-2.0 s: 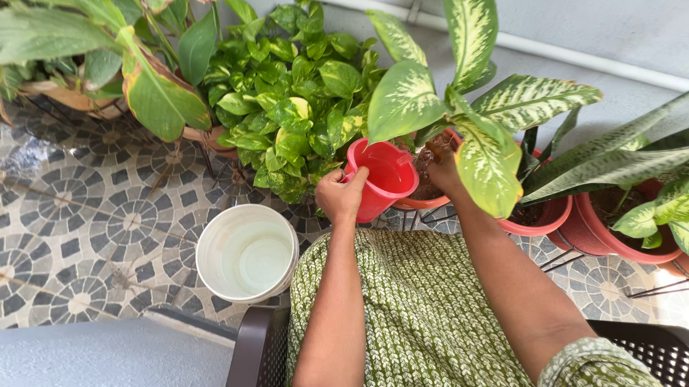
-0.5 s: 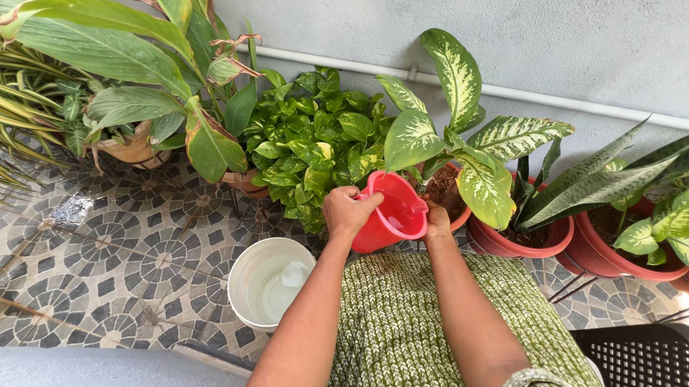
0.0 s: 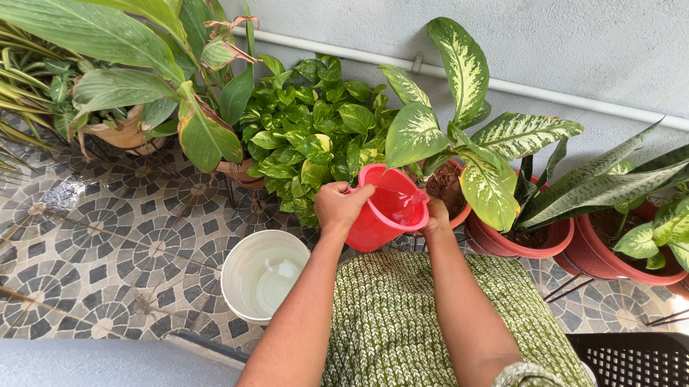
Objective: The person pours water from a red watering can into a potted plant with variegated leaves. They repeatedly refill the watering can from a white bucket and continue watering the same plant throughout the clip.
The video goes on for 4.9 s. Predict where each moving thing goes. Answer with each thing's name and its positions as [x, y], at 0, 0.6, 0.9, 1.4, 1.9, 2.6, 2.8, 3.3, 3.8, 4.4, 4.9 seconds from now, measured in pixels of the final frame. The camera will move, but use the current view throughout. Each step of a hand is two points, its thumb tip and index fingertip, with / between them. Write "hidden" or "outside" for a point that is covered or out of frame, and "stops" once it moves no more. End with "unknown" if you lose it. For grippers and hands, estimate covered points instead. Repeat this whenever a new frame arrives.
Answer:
red plastic jug: [385, 206] [371, 198] [370, 199] [372, 204] [383, 213] [385, 212] [385, 211] [386, 203] stops
left hand: [369, 187]/[354, 204] [353, 181]/[335, 202] [353, 182]/[337, 201] [356, 186]/[340, 204] [371, 194]/[353, 209] [381, 200]/[362, 209] [380, 199]/[363, 208] [370, 187]/[351, 203] [369, 185]/[348, 201] [372, 189]/[354, 202] [374, 188]/[353, 202]
right hand: [422, 193]/[416, 188] [422, 163]/[418, 156] [421, 165]/[415, 159] [441, 182]/[433, 176] [427, 206]/[421, 198] [423, 203]/[415, 198] [419, 205]/[410, 198] [432, 182]/[427, 176] [438, 154]/[427, 154] [419, 183]/[419, 184] [415, 190]/[416, 191]

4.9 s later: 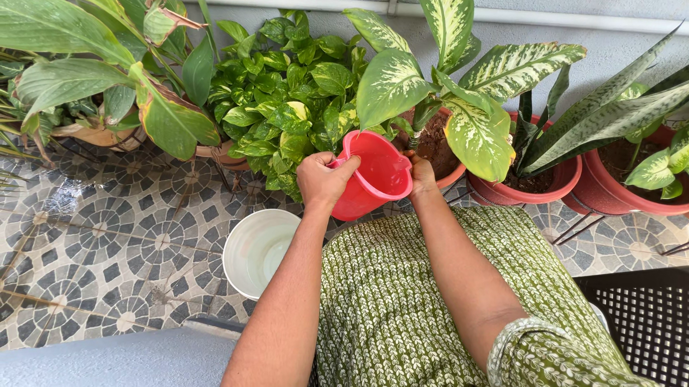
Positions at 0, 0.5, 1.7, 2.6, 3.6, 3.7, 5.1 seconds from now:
right hand: [409, 153]/[410, 154] [409, 155]/[407, 156] [417, 85]/[409, 86] [407, 155]/[400, 152] [413, 150]/[402, 146] [415, 135]/[402, 131] [407, 153]/[406, 152]

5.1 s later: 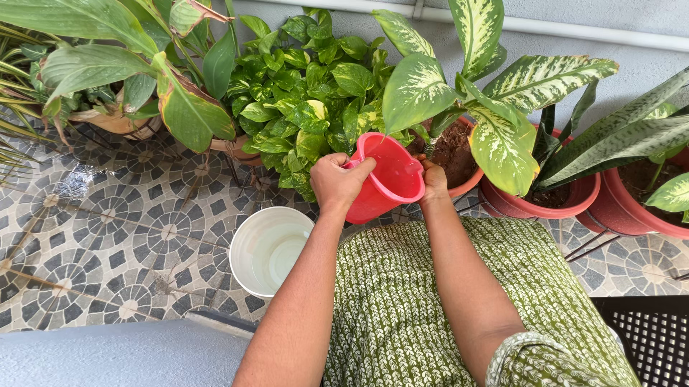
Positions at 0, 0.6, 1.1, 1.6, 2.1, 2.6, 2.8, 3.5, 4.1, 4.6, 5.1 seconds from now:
right hand: [422, 157]/[420, 156] [420, 163]/[419, 161] [458, 163]/[461, 161] [494, 100]/[487, 99] [469, 144]/[458, 139] [421, 162]/[419, 159] [420, 164]/[421, 162] [422, 165]/[417, 159] [439, 79]/[424, 74] [429, 150]/[416, 144] [426, 163]/[419, 158]

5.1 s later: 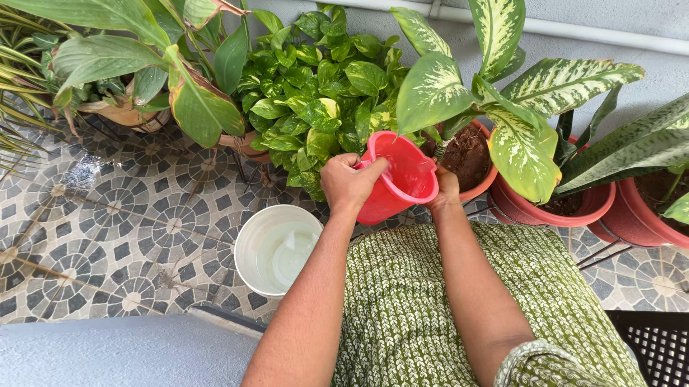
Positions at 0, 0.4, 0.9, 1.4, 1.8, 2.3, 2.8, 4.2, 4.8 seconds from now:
right hand: [434, 164]/[427, 158] [431, 162]/[431, 161] [435, 162]/[432, 156] [447, 88]/[431, 83] [443, 108]/[431, 106] [437, 156]/[432, 152] [438, 162]/[437, 161] [483, 137]/[474, 139] [475, 149]/[465, 148]

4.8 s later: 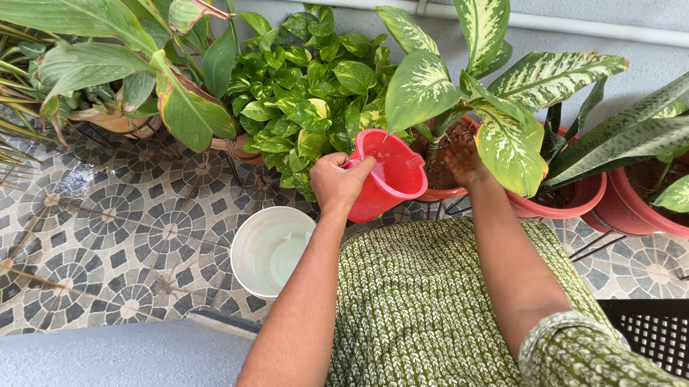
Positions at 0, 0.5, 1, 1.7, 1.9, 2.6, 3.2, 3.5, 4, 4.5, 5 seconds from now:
left hand: [370, 159]/[351, 177] [376, 162]/[357, 180] [383, 164]/[362, 179] [363, 151]/[345, 176] [363, 153]/[345, 175] [373, 162]/[354, 179] [389, 165]/[371, 176] [386, 162]/[365, 180] [362, 153]/[348, 176] [362, 153]/[347, 176] [370, 158]/[351, 178]
right hand: [469, 145]/[458, 144] [432, 156]/[430, 155] [423, 162]/[421, 160] [437, 102]/[426, 102] [437, 132]/[425, 131] [438, 157]/[433, 155] [429, 162]/[428, 160] [426, 162]/[415, 156] [434, 111]/[425, 111] [441, 141]/[430, 140] [449, 146]/[438, 139]

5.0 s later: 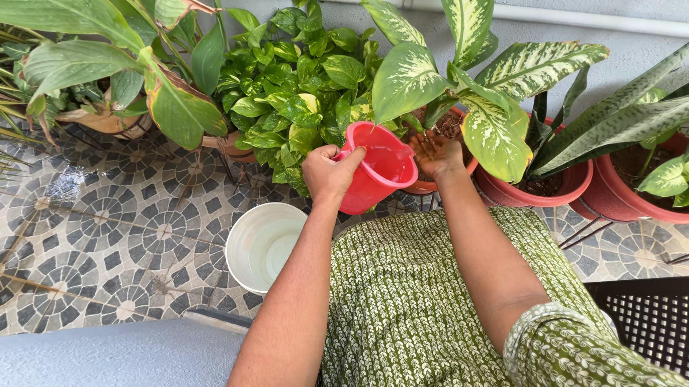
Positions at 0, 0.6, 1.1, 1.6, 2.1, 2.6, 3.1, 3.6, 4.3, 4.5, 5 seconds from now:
red plastic jug: [376, 167] [388, 171] [387, 159] [376, 159] [379, 165] [384, 168] [390, 169] [382, 160] [380, 166] stops
left hand: [362, 150]/[343, 170] [383, 155]/[358, 172] [363, 143]/[347, 168] [354, 143]/[340, 166] [362, 148]/[342, 171] [373, 152]/[354, 171] [381, 154]/[360, 170] [365, 145]/[347, 169] stops
right hand: [440, 138]/[428, 132] [419, 151]/[418, 151] [425, 122]/[416, 120] [433, 94]/[424, 89] [430, 148]/[425, 146] [419, 148]/[419, 149] [416, 153]/[416, 150] [430, 143]/[420, 143] [482, 110]/[474, 109] [466, 130]/[459, 131] [455, 135]/[451, 137]

